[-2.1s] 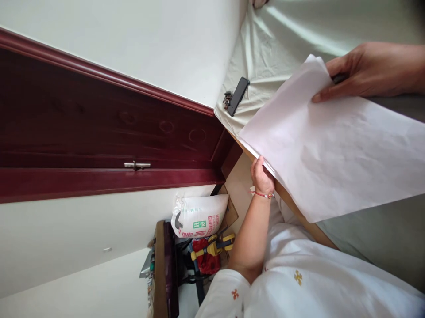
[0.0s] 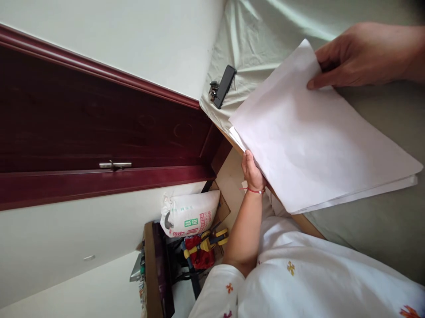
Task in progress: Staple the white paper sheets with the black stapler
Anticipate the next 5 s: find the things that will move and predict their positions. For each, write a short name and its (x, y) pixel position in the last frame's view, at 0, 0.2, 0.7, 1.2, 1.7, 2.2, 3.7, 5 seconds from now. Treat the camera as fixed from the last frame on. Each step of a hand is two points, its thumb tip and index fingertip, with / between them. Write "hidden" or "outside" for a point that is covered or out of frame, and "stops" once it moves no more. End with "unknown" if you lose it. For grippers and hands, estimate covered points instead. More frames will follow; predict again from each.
stack of white paper sheets: (311, 134) (309, 134) (307, 143) (308, 149) (311, 147) (313, 145) (313, 147) (312, 149)
right hand: (312, 86)/(304, 85) (308, 84)/(307, 79) (305, 85)/(310, 82) (304, 90)/(309, 88) (309, 83)/(317, 86) (314, 78)/(321, 83) (306, 77)/(313, 68) (309, 74)/(307, 69)

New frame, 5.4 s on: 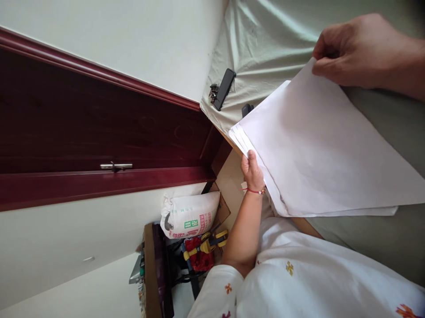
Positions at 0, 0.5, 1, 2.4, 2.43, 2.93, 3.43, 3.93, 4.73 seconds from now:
stack of white paper sheets: (315, 148) (315, 149) (311, 150) (308, 150) (308, 150) (307, 150) (308, 148) (306, 149) (234, 102)
left hand: (249, 149)/(254, 143) (250, 150)/(256, 146) (258, 149)/(254, 141) (253, 149)/(252, 140) (253, 149)/(252, 140) (253, 149)/(253, 140) (258, 149)/(253, 139) (258, 149)/(254, 140) (205, 137)/(211, 125)
right hand: (319, 67)/(316, 68) (315, 68)/(314, 73) (309, 70)/(308, 65) (306, 76)/(303, 75) (305, 77)/(302, 75) (304, 80)/(299, 77) (304, 77)/(300, 73) (302, 80)/(300, 76) (299, 96)/(303, 108)

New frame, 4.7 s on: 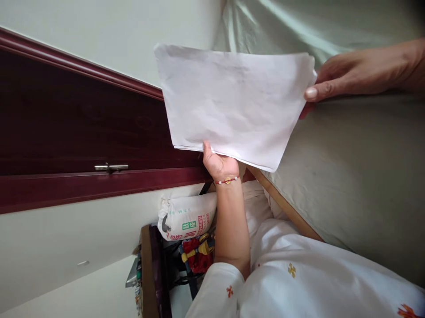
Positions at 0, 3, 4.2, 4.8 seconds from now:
stack of white paper sheets: (234, 104) (289, 103) (346, 166) (346, 182)
left hand: (205, 139)/(210, 127) (234, 144)/(231, 135) (258, 147)/(258, 155) (255, 142)/(251, 138)

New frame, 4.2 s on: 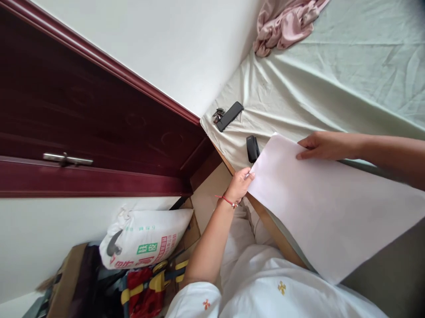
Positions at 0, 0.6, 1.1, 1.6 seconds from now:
stack of white paper sheets: (325, 201) (325, 214) hidden hidden
left hand: (259, 173)/(254, 179) (253, 167)/(250, 163) (244, 166)/(248, 153) (248, 169)/(257, 155)
right hand: (297, 157)/(306, 160) (309, 146)/(319, 156) unknown

